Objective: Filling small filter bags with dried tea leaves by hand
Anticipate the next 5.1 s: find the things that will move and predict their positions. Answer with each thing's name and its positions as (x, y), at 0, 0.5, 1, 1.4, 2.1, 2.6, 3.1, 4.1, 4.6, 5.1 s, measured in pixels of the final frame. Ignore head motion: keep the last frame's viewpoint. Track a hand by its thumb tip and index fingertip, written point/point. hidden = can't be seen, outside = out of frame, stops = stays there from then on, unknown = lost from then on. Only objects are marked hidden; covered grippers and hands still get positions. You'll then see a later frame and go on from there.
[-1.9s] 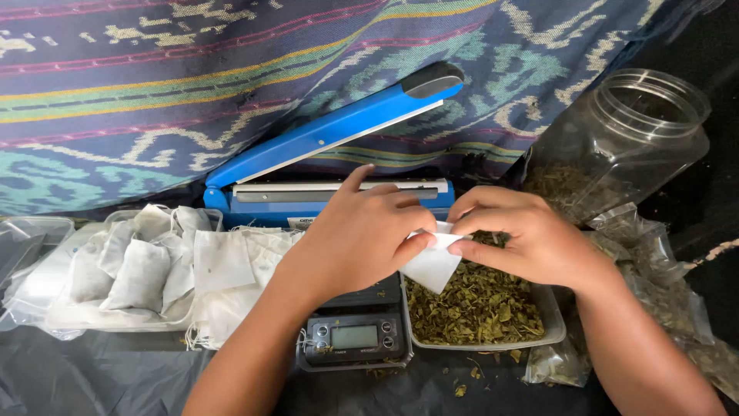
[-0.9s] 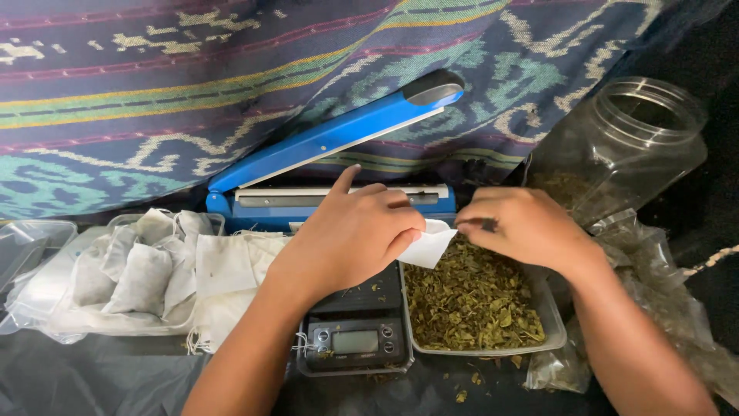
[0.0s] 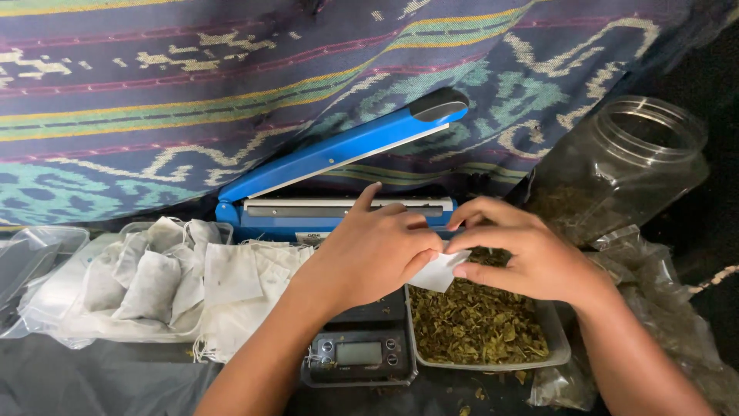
small white filter bag: (438, 269) (439, 277) (422, 257) (422, 259) (434, 267) (441, 270) (426, 257) (435, 265) (431, 258) (429, 257)
left hand: (431, 252)/(424, 259) (426, 258)/(416, 272) (409, 243)/(407, 249) (407, 246)/(403, 255) (420, 256)/(414, 263) (428, 258)/(425, 261) (415, 243)/(405, 254) (423, 249)/(411, 267) (416, 248)/(413, 252) (414, 245)/(408, 253)
right hand: (456, 271)/(445, 254) (456, 273)/(453, 268) (461, 280)/(445, 250) (466, 263)/(461, 262) (473, 237)/(457, 234) (462, 251)/(452, 250) (483, 251)/(473, 250) (480, 241)/(477, 243) (469, 247)/(451, 232) (458, 277)/(452, 275)

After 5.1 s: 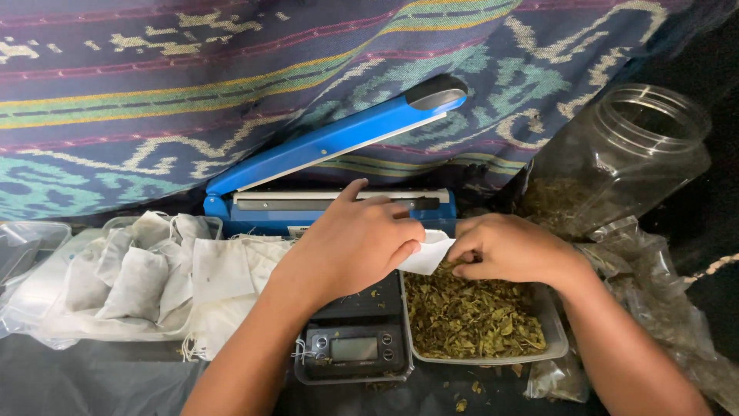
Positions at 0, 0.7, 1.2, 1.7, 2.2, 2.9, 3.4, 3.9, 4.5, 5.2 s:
small white filter bag: (426, 252) (438, 261) (436, 251) (427, 244) (419, 242) (436, 260) (425, 254) (416, 241) (433, 258) (438, 264)
left hand: (411, 239)/(404, 247) (425, 248)/(419, 255) (424, 239)/(420, 244) (417, 229)/(410, 234) (410, 227)/(405, 234) (424, 249)/(423, 251) (416, 233)/(411, 237) (408, 222)/(402, 224) (424, 241)/(420, 243) (428, 247)/(425, 250)
right hand: (455, 271)/(449, 269) (472, 235)/(453, 225) (462, 250)/(446, 208) (454, 277)/(457, 275) (439, 281)/(433, 271) (463, 238)/(454, 226) (462, 238)/(447, 229) (448, 265)/(441, 263) (481, 233)/(473, 227) (482, 230)/(472, 229)

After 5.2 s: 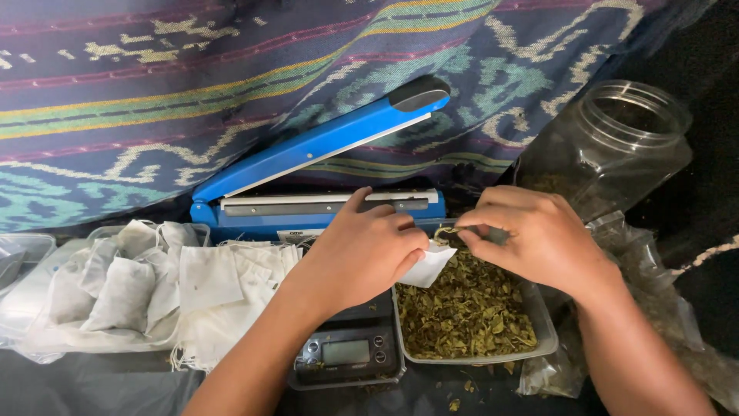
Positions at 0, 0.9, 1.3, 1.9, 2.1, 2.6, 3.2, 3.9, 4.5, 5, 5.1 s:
small white filter bag: (426, 265) (433, 234) (432, 237) (431, 246) (420, 263) (438, 266) (422, 221) (424, 244) (429, 226) (427, 228) (424, 238)
left hand: (416, 248)/(414, 251) (417, 214)/(418, 215) (417, 226)/(418, 235) (423, 228)/(425, 234) (422, 233)/(424, 239) (423, 248)/(422, 249) (411, 211)/(407, 217) (414, 222)/(410, 229) (411, 208)/(415, 208) (413, 212)/(412, 213) (411, 220)/(412, 222)
right hand: (469, 230)/(459, 229) (465, 264)/(465, 257) (468, 211)/(466, 209) (451, 245)/(438, 222) (446, 254)/(436, 245) (453, 255)/(456, 258) (451, 235)/(436, 206) (466, 219)/(455, 213) (473, 213)/(458, 194) (456, 266)/(452, 258) (458, 265)/(450, 263)

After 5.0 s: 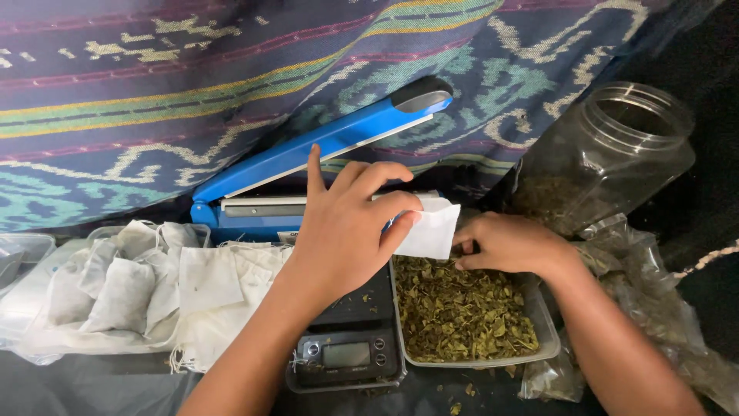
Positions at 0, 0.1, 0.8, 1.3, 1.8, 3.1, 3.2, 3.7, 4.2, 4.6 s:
small white filter bag: (428, 229) (425, 239) (423, 250) (437, 259) (433, 255) (424, 253) (427, 240) (437, 250) (431, 251) (435, 264)
left hand: (414, 213)/(413, 214) (413, 221)/(413, 223) (415, 228)/(413, 235) (430, 240)/(427, 251) (427, 232)/(425, 239) (421, 231)/(415, 247) (422, 229)/(418, 245) (433, 238)/(429, 250) (430, 232)/(430, 242) (428, 244)/(425, 248)
right hand: (457, 267)/(453, 259) (459, 266)/(451, 264) (464, 251)/(464, 250) (457, 239)/(444, 212) (454, 257)/(442, 239) (476, 244)/(463, 237) (481, 232)/(472, 222) (461, 239)/(453, 226) (453, 252)/(440, 236) (456, 266)/(451, 265)

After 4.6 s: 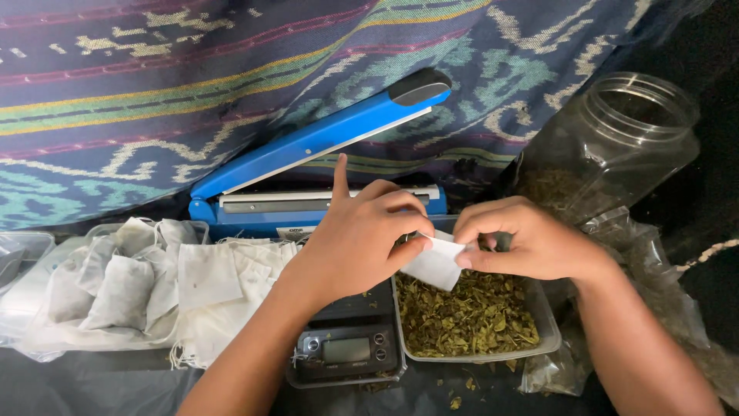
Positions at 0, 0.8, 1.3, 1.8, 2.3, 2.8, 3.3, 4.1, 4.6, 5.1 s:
small white filter bag: (435, 260) (428, 258) (418, 230) (427, 245) (432, 252) (414, 245) (418, 237) (432, 254) (445, 236) (426, 250)
left hand: (428, 240)/(425, 244) (419, 243)/(422, 243) (405, 219)/(408, 227) (417, 228)/(416, 240) (425, 236)/(424, 243) (403, 217)/(406, 222) (404, 217)/(404, 229) (421, 237)/(422, 243) (431, 223)/(432, 233) (418, 230)/(418, 241)
right hand: (457, 262)/(452, 261) (449, 250)/(445, 246) (458, 276)/(440, 251) (472, 233)/(458, 219) (463, 231)/(446, 211) (453, 258)/(434, 224) (435, 288)/(425, 274) (469, 229)/(467, 224) (465, 251)/(458, 239) (470, 259)/(466, 261)

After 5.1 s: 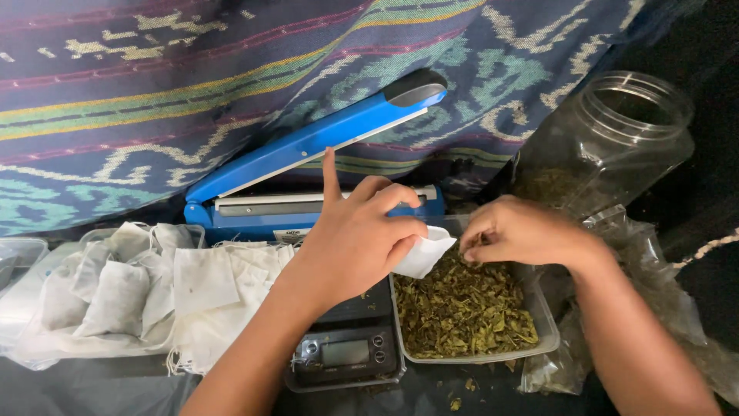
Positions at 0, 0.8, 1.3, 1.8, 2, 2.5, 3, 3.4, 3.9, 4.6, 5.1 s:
right hand: (468, 259)/(464, 261) (457, 257)/(442, 224) (458, 243)/(433, 202) (462, 229)/(446, 225) (463, 227)/(441, 211) (463, 218)/(455, 213) (447, 235)/(443, 236) (462, 211)/(461, 220) (446, 249)/(439, 240) (448, 288)/(444, 287) (458, 236)/(441, 214)

